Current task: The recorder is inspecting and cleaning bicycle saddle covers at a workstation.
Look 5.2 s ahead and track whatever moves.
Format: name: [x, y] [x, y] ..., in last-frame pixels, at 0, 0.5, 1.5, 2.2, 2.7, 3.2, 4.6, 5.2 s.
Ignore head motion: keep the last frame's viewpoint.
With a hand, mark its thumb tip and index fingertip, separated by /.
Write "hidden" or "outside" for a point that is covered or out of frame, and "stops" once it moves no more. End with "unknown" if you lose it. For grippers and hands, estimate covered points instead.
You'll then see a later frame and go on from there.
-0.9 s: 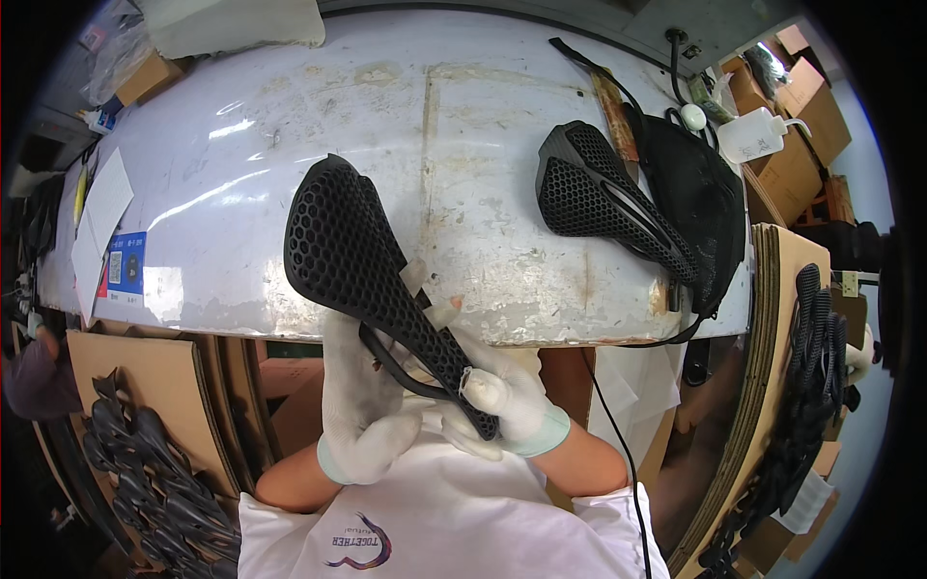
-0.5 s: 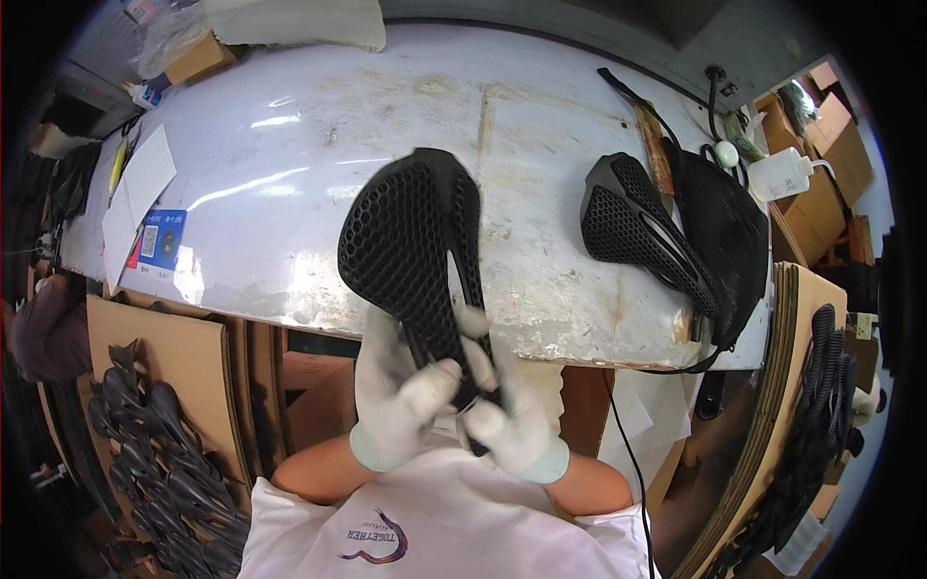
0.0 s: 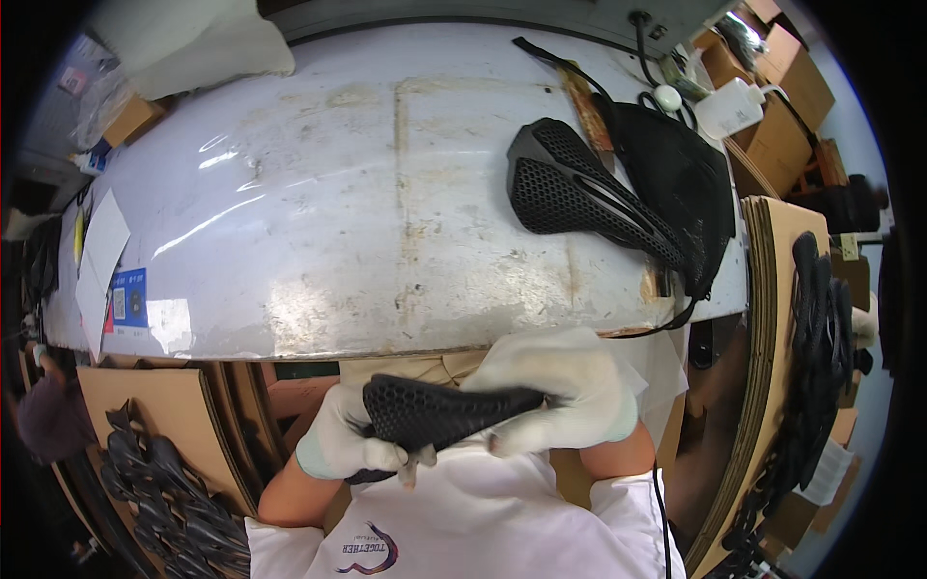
black honeycomb bicycle saddle: [437, 413] [421, 444] [416, 403] [434, 370] [436, 369] [433, 368] [444, 373] [442, 368]
left hand: [399, 456]/[428, 422] [395, 482]/[409, 443] [405, 460]/[409, 415] [453, 443]/[453, 381] [458, 446]/[461, 385] [456, 440]/[448, 394] [443, 437]/[444, 395] [441, 430]/[445, 381]
right hand: [489, 444]/[475, 380] [451, 484]/[455, 439] [446, 466]/[432, 419] [465, 418]/[484, 367] [476, 416]/[486, 374] [479, 418]/[472, 384] [473, 431]/[478, 383] [439, 423]/[461, 368]

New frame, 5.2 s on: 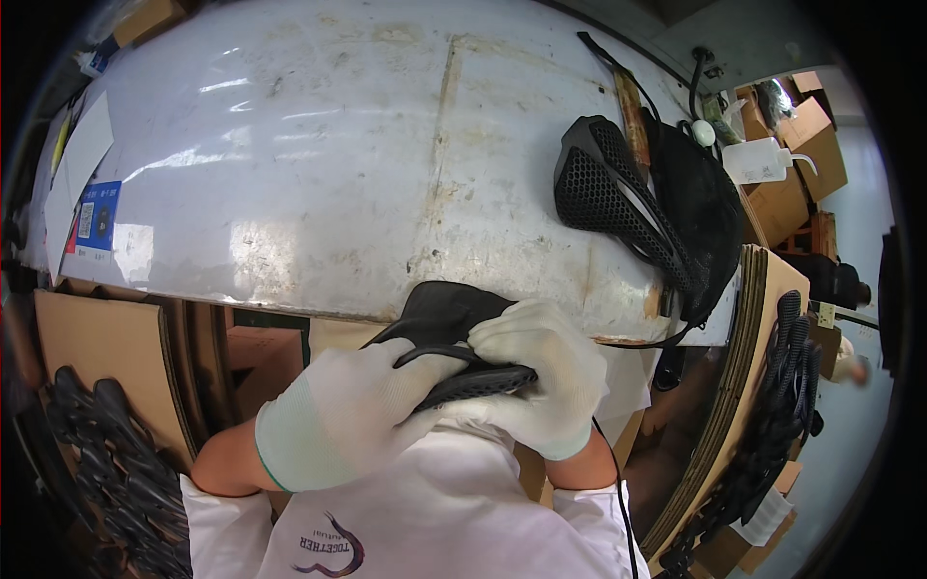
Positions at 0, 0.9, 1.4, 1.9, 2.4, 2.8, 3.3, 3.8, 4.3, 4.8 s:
black honeycomb bicycle saddle: [453, 347] [432, 435] [454, 424] [456, 417] [442, 409] [454, 408] [463, 405] [464, 406] [462, 409] [448, 413]
left hand: [440, 416]/[451, 362] [414, 492]/[424, 410] [440, 451]/[443, 408] [428, 418]/[424, 357] [435, 417]/[432, 351] [452, 424]/[453, 353] [453, 421]/[452, 353] [456, 417]/[457, 352] [459, 424]/[455, 359] [444, 386]/[423, 377]
right hand: [442, 409]/[482, 353] [476, 456]/[480, 425] [467, 442]/[475, 412] [479, 386]/[477, 364] [468, 396]/[467, 345] [475, 406]/[481, 360] [481, 408]/[492, 353] [476, 406]/[493, 361] [475, 407]/[490, 365] [507, 378]/[471, 372]

